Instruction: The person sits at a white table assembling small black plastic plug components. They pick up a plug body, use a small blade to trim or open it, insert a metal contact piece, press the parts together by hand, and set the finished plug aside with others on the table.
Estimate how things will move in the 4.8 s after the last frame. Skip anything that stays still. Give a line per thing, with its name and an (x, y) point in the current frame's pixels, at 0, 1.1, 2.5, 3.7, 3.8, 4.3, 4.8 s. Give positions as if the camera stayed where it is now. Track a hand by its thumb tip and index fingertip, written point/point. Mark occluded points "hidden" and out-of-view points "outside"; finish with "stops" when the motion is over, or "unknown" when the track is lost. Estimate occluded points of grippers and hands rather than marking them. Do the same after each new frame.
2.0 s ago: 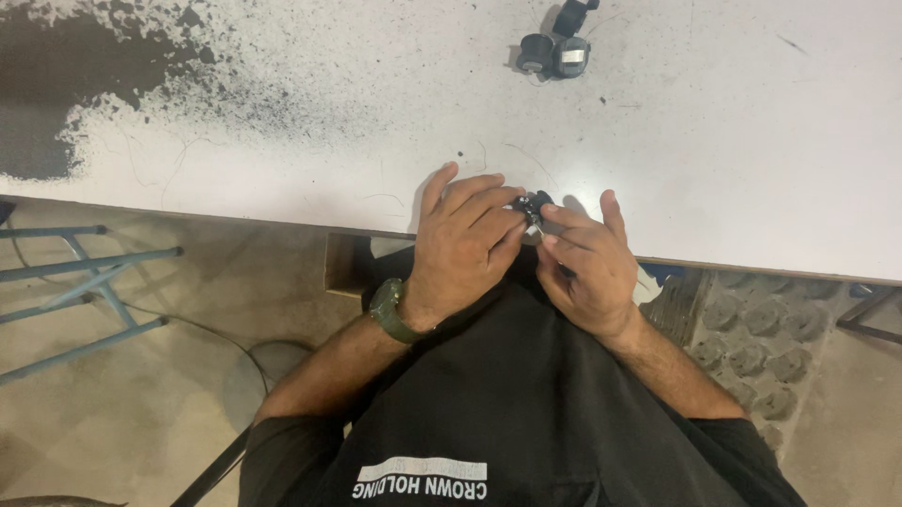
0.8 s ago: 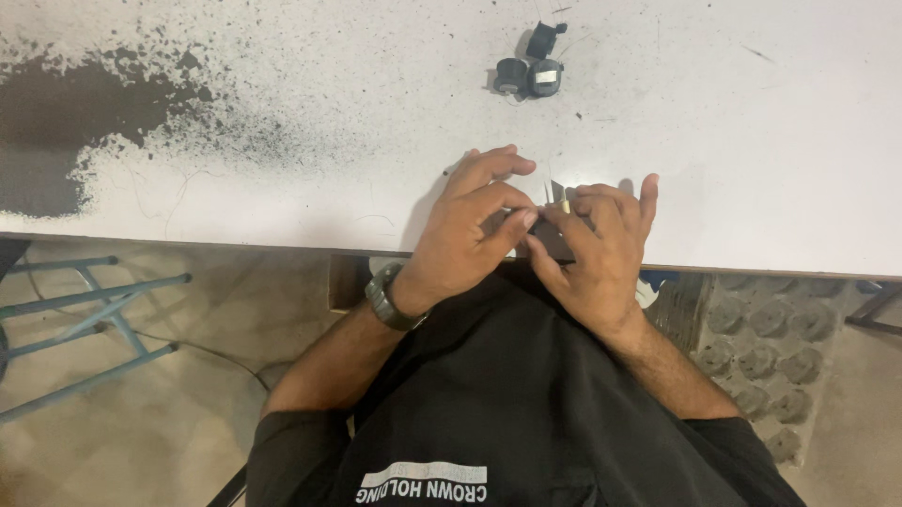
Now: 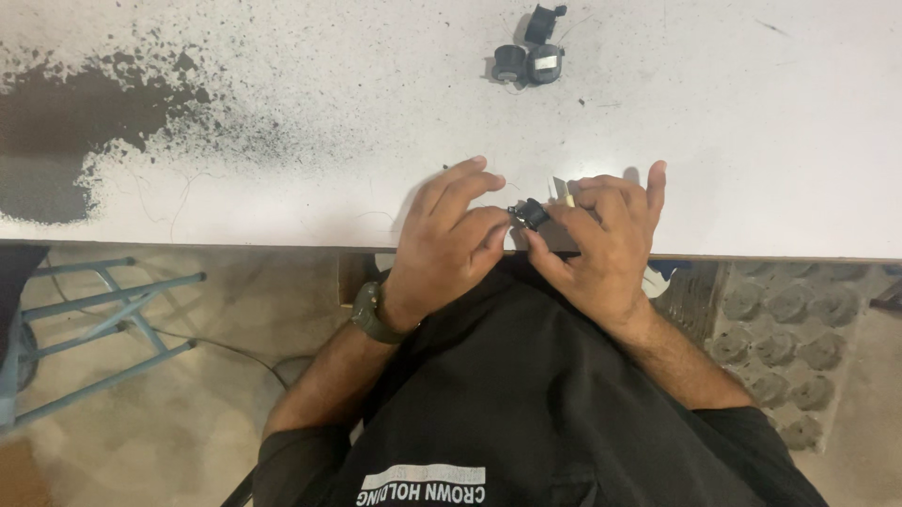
black plastic plug body: (530, 214) (541, 212) (551, 206) (887, 74) outside hidden hidden
black plastic plug body: (544, 63) (544, 63) (544, 63) (544, 63) (544, 63) (544, 63) (535, 117)
small blade with taped handle: (565, 194) (563, 238) (558, 227) outside outside (863, 129) (732, 137)
left hand: (500, 227)/(499, 222) (522, 224)/(509, 221) (529, 224)/(519, 216) (455, 216)/(456, 208) (395, 203)/(397, 202) (215, 216)/(156, 189) (575, 87)/(553, 49)
right hand: (532, 235)/(549, 210) (559, 237)/(568, 229) (562, 233)/(564, 230) (881, 144)/outside outside (846, 155)/(869, 140) (732, 150)/(753, 139)

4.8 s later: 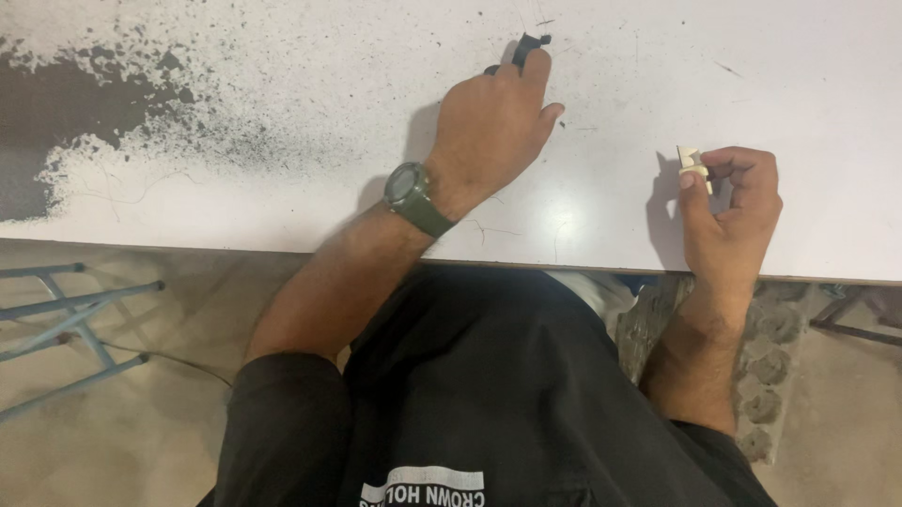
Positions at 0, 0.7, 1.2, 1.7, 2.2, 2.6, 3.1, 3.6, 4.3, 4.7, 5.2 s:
black plastic plug body: (519, 138) (505, 204) (509, 202) (510, 205) (505, 207) (504, 209) (506, 205) (517, 211) (529, 220) stops
small blade with taped handle: (692, 166) (671, 159) (676, 148) (670, 148) (663, 149) (659, 147) (665, 148) (567, 183) (559, 202) (560, 244) (541, 256)
left hand: (554, 113)/(535, 77) (478, 219)/(509, 187) (451, 246)/(436, 214) (517, 222)/(512, 176) (506, 222)/(509, 183) (503, 221)/(506, 181) (504, 221)/(508, 180) (509, 227)/(521, 191) (517, 246)/(516, 230) stops
right hand: (692, 179)/(710, 170) (684, 187)/(668, 180) (661, 180)/(668, 169) (659, 177)/(664, 161) (651, 179)/(654, 164) (645, 180)/(650, 162) (648, 179)/(653, 163) (535, 252)/(552, 199) (529, 241)/(549, 216) (551, 256)/(562, 246) (535, 261)/(546, 254)

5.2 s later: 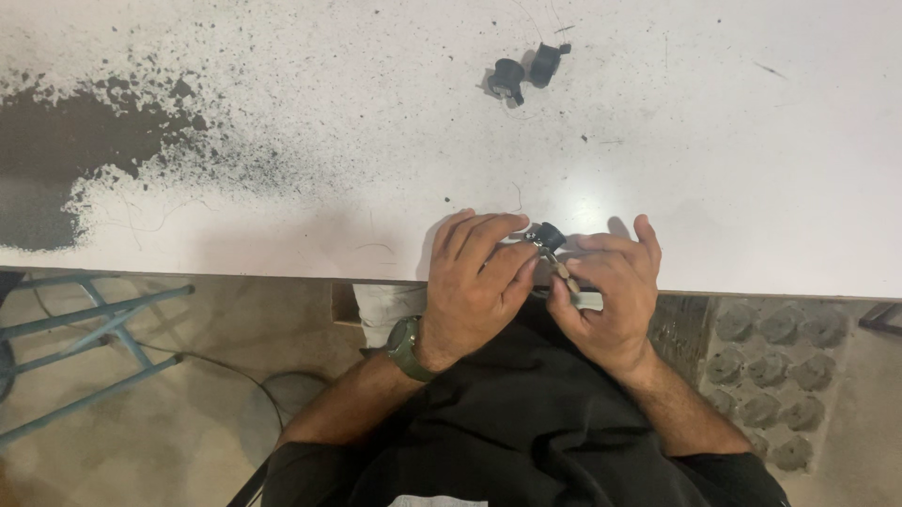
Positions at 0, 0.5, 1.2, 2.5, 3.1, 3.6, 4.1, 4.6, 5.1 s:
small blade with taped handle: (562, 269) (557, 269) (557, 270) (558, 270) (560, 258) (607, 204) (570, 212) (568, 213) (565, 219)
left hand: (532, 263)/(531, 247) (528, 265)/(530, 256) (528, 259)/(526, 249) (531, 254)/(528, 244) (532, 256)/(533, 239) (523, 257)/(509, 198) (519, 248)/(520, 238) (513, 253)/(516, 244) (528, 243)/(529, 234)
right hand: (557, 274)/(568, 268) (556, 274)/(564, 268) (553, 275)/(564, 271) (560, 280)/(568, 277) (565, 267)/(566, 265) (582, 249)/(591, 221) (541, 258)/(555, 228) (538, 256)/(558, 233) (536, 264)/(553, 236)

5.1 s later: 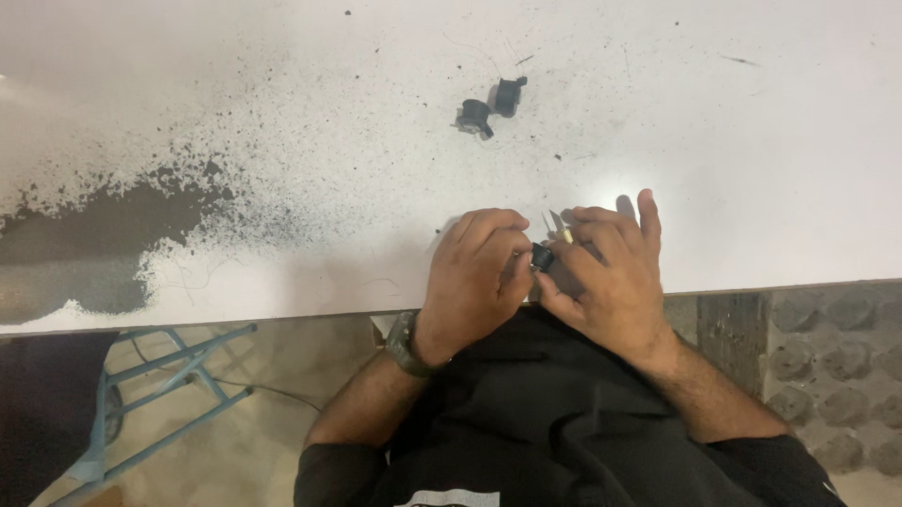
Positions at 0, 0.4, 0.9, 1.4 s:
small blade with taped handle: (562, 230) (562, 226) (568, 215) (568, 261)
left hand: (525, 259)/(523, 250) (508, 265)/(504, 255) (511, 260)/(506, 253) (521, 258)/(510, 243)
right hand: (541, 277)/(552, 248) (546, 275)/(557, 246) (553, 263)/(562, 234) (562, 271)/(577, 259)

